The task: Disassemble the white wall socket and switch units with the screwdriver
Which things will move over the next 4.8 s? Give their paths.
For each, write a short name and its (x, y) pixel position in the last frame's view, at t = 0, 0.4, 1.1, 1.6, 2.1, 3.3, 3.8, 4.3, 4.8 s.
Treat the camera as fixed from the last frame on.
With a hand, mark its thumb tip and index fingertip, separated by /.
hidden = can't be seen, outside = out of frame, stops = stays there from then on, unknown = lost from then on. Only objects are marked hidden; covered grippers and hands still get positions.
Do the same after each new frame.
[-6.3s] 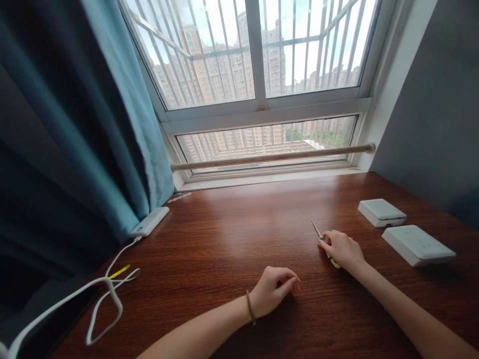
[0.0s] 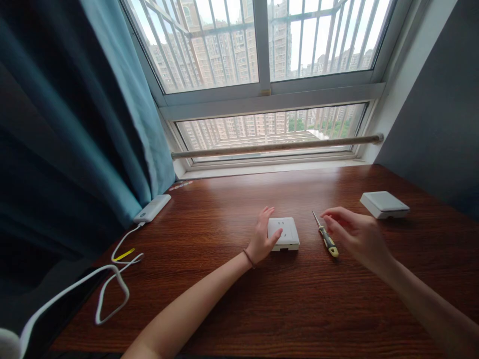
yellow and black screwdriver: (326, 237) (323, 233) (324, 222) (324, 222) (322, 224) (325, 238) (329, 223) (348, 211) (339, 209)
white square faceplate frame: hidden hidden hidden hidden (284, 228) (291, 235) (297, 225) (322, 210) (321, 210)
left hand: (280, 231)/(275, 211) (285, 242)/(278, 212) (287, 248)/(281, 216) (287, 247)/(281, 215) (287, 244)/(280, 214) (297, 256)/(285, 221) (293, 253)/(281, 217) (284, 239)/(278, 217) (284, 240)/(281, 219)
right hand: (319, 217)/(319, 217) (315, 233)/(326, 232) (328, 224)/(320, 220) (327, 224)/(319, 220) (326, 227)/(317, 222) (309, 243)/(307, 236) (313, 229)/(312, 223) (332, 214)/(335, 212) (331, 216)/(334, 220)

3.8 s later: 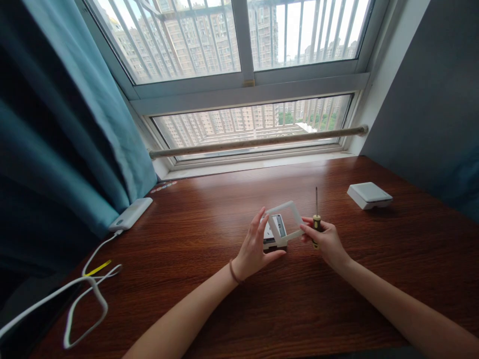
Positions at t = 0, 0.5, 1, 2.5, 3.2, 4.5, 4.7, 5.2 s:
yellow and black screwdriver: (317, 219) (335, 205) (327, 203) (284, 227) (237, 201) (244, 204) stops
white wall socket unit: (274, 232) (272, 231) (273, 232) (274, 245) (272, 234) stops
white square faceplate frame: (286, 222) (311, 205) stops
left hand: (282, 252)/(268, 216) (273, 237)/(267, 216) (273, 239)/(269, 217) (274, 230)/(289, 212) (247, 205)/(244, 197) (255, 208)/(252, 204) (257, 210)/(254, 205) (260, 214)/(257, 208)
right hand: (302, 226)/(301, 219) (321, 208)/(324, 206) (319, 210)/(322, 214) (279, 233)/(276, 227) (274, 248)/(270, 219) unknown

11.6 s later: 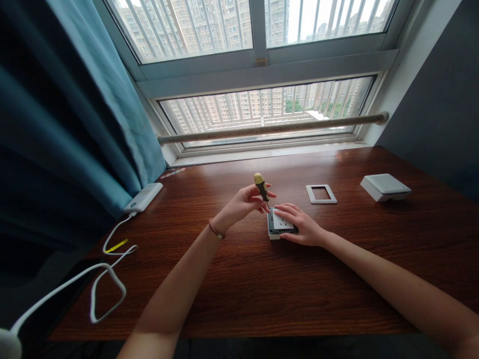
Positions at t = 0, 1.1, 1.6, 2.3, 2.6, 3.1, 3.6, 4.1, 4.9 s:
yellow and black screwdriver: (263, 191) (255, 196) (260, 195) (260, 193) (247, 202) (260, 227) (260, 225) (260, 226) (252, 220)
left hand: (270, 202)/(273, 188) (273, 205)/(270, 189) (275, 204)/(270, 196) (271, 203)/(271, 199) (255, 202)/(254, 203) (273, 227)/(267, 229) (273, 228)/(266, 229) (272, 228)/(265, 228) (267, 219)/(263, 219)
right hand: (283, 237)/(274, 213) (283, 237)/(274, 212) (283, 237)/(274, 212) (282, 237)/(274, 212) (283, 231)/(276, 210) (272, 213)/(272, 217) (271, 220)/(271, 221) (269, 219)/(270, 219) (263, 212)/(265, 214)

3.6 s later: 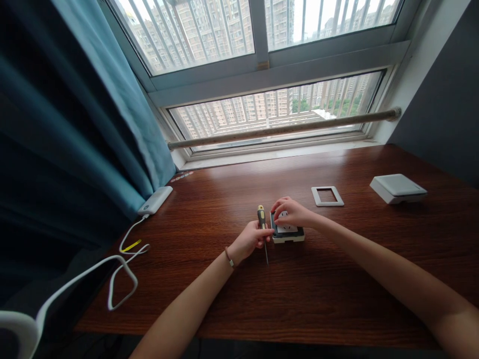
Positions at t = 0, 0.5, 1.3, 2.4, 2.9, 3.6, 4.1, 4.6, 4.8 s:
yellow and black screwdriver: (263, 228) (263, 228) (256, 223) (218, 213) (218, 212) (261, 182) (274, 196) (280, 198) (288, 196)
small metal screw: hidden hidden (267, 217) hidden hidden hidden (226, 211) stops
left hand: (276, 231)/(270, 232) (275, 231)/(269, 231) (270, 222)/(266, 222) (227, 212)/(224, 215) (232, 216)/(222, 216) (269, 189)/(270, 185) (283, 203)/(282, 199) (291, 209)/(286, 204) (297, 207)/(289, 203)
right hand: (275, 223)/(274, 224) (273, 222)/(274, 222) (266, 215)/(268, 217) (321, 214)/(320, 221) (318, 219)/(315, 223) (298, 242)/(296, 201) (301, 243)/(292, 207) stops

